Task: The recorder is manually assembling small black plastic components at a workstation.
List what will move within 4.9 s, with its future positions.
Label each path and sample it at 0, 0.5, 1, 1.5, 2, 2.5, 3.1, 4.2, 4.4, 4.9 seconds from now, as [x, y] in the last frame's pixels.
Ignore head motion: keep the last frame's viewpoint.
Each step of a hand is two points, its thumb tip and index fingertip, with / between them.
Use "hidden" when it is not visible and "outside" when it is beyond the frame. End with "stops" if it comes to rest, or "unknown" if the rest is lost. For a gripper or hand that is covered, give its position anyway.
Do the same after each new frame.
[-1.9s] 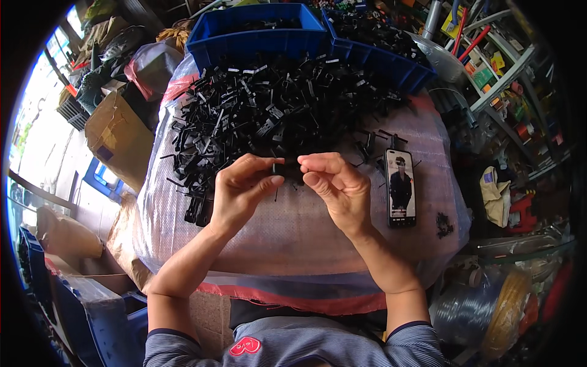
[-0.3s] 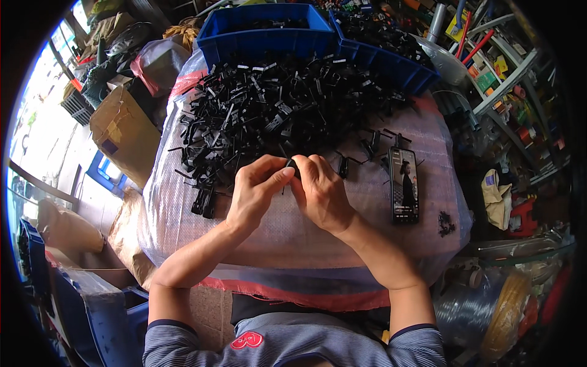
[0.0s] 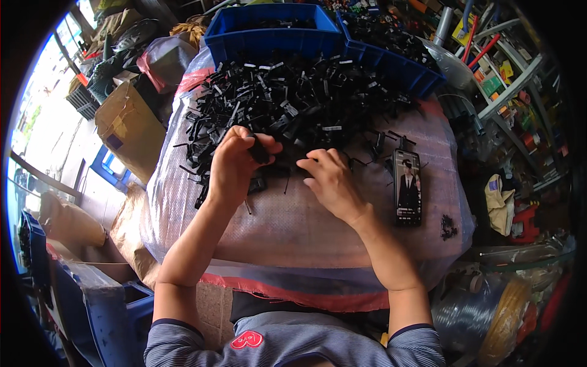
black plastic clip: [260, 152] [270, 167] [270, 178] [268, 174] [275, 176] [251, 162] hidden hidden hidden hidden
black plastic clip: hidden [308, 168] [299, 171] [302, 169] [302, 175] [272, 154] [259, 165] hidden hidden hidden
black plastic clip: hidden hidden hidden hidden hidden hidden [314, 171] [317, 157] [308, 165] [314, 175]
left hand: [249, 137]/[250, 136] [296, 169]/[297, 165] [297, 181]/[295, 168] [291, 174]/[291, 164] [298, 174]/[296, 173] [258, 143]/[261, 141] [263, 142]/[275, 149] [298, 179]/[298, 154] [305, 184]/[302, 161] [301, 181]/[297, 173]
right hand: [309, 179]/[302, 160] [323, 177]/[316, 156] [310, 174]/[308, 167] [305, 184]/[301, 166] [304, 185]/[303, 163] [321, 169]/[316, 151] [327, 170]/[320, 157] [314, 167]/[315, 157] [314, 165]/[307, 165] [330, 162]/[329, 150]

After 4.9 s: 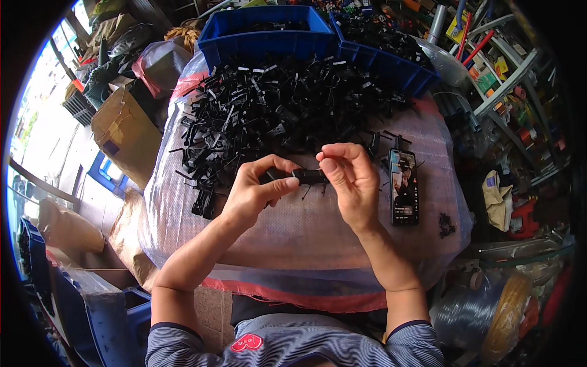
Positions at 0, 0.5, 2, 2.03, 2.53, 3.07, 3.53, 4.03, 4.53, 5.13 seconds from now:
black plastic clip: [310, 176] [298, 180] [252, 148] [253, 149] hidden hidden hidden hidden hidden hidden
left hand: [297, 183]/[293, 174] [300, 194]/[295, 180] [253, 150]/[255, 139] [252, 150]/[256, 137] [265, 150]/[264, 151] [288, 174]/[282, 164] [297, 189]/[294, 174] [293, 187]/[291, 172] [292, 188]/[292, 175] [280, 161]/[280, 164]
right hand: [326, 163]/[324, 151] [310, 181]/[305, 178] [321, 179]/[311, 169] [318, 183]/[309, 173] [308, 192]/[303, 186] [324, 171]/[320, 154] [308, 177]/[305, 169] [313, 175]/[311, 171] [310, 179]/[308, 172] [295, 195]/[296, 160]

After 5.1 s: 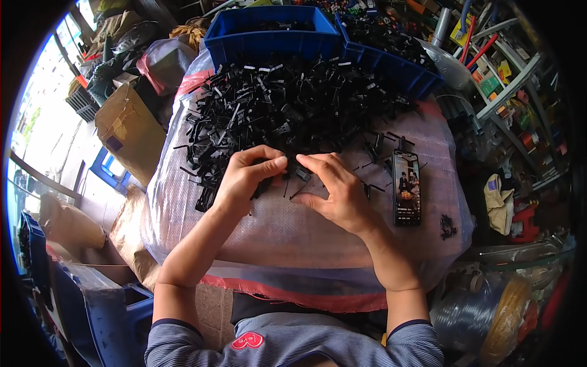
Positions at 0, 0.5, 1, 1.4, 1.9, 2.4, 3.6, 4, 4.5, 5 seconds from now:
black plastic clip: [299, 172] [296, 176] [244, 154] outside hidden hidden hidden hidden hidden hidden
black plastic clip: [366, 191] [366, 191] [344, 189] [329, 188] [321, 179] [306, 173] [305, 181] [268, 160] [253, 162] [268, 174]
black plastic clip: hidden hidden hidden hidden hidden hidden hidden [292, 178] [308, 168] [306, 169]
left hand: [284, 159]/[283, 162] [301, 180]/[296, 175] [250, 124]/[246, 129] outside [300, 169]/[310, 179] [299, 183]/[300, 175] [302, 185]/[298, 180] [281, 166]/[271, 166] [282, 168]/[281, 155] [296, 176]/[294, 169]
right hand: [298, 194]/[300, 159] [302, 185]/[300, 163] [346, 188]/[356, 168] [325, 196]/[317, 188] [311, 186]/[317, 171] [319, 167]/[319, 154] [302, 189]/[304, 169] [315, 172]/[314, 139] [308, 185]/[307, 177] [319, 166]/[319, 157]

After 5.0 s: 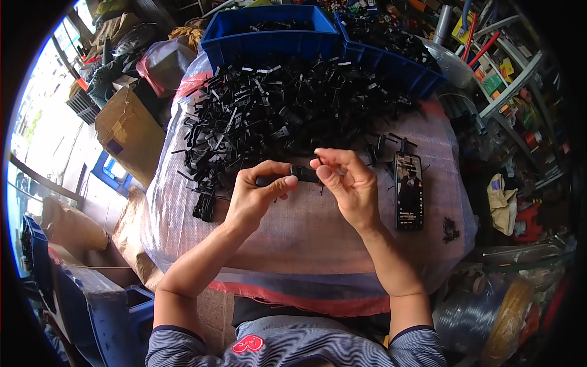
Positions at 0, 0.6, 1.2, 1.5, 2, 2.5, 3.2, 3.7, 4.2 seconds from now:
black plastic clip: [305, 174] [300, 174] [295, 181] [253, 160] [268, 180] [279, 184] [272, 181] [271, 182] [265, 179]
black plastic clip: hidden hidden hidden hidden hidden [322, 228] [313, 185] [302, 176] [300, 176]
left hand: [295, 181]/[293, 173] [289, 175]/[286, 172] [295, 183]/[289, 180] [264, 157]/[263, 158] [294, 177]/[295, 177] [304, 190]/[303, 183] [299, 185]/[299, 176] [297, 184]/[295, 179] [296, 182]/[292, 166]
right hand: [319, 171]/[318, 162] [302, 191]/[299, 172] [301, 188]/[299, 170] [311, 160]/[313, 131] [302, 186]/[298, 170] [311, 172]/[305, 163] [319, 179]/[318, 168] [318, 178]/[316, 164] [321, 169]/[322, 149]

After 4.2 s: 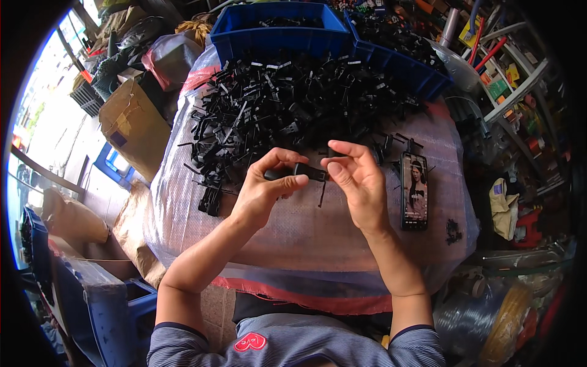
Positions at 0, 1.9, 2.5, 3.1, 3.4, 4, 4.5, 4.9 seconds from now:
black plastic clip: [311, 172] [311, 187] [315, 187] [259, 156] [252, 162] [260, 166] [264, 164] [207, 142]
left hand: [306, 178]/[303, 162] [301, 178]/[299, 181] [312, 187]/[306, 185] [276, 150]/[268, 155] [254, 132]/[255, 133] [267, 138]/[271, 136] [269, 140]/[272, 137] [208, 120]/[204, 114]
right hand: [331, 166]/[333, 146] [311, 199]/[310, 159] [314, 194]/[312, 174] [314, 166]/[312, 149] [321, 168]/[324, 161] [327, 167]/[324, 152] [459, 211]/[463, 204] [414, 198]/[414, 186]

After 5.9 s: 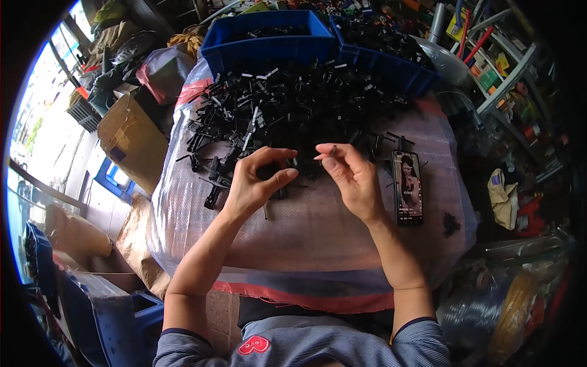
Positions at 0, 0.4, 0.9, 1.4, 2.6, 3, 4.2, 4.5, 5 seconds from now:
black plastic clip: [305, 166] [303, 169] [301, 183] [305, 185] hidden hidden hidden hidden hidden
black plastic clip: hidden hidden hidden hidden [313, 166] [321, 172] [299, 184] [303, 183] [263, 163]
left hand: [293, 171]/[292, 153] [295, 177]/[292, 167] [300, 192]/[298, 178] [294, 172]/[293, 177] outside [307, 185]/[304, 168] [288, 175]/[289, 175] [301, 187]/[296, 180] [258, 159]/[256, 148]
right hand: [327, 159]/[321, 147] [318, 174]/[319, 161] [310, 185]/[306, 175] [311, 197]/[303, 169] [325, 172]/[329, 164] [338, 158]/[339, 141] [302, 206]/[299, 167] [303, 194]/[303, 170] [321, 180]/[317, 164]

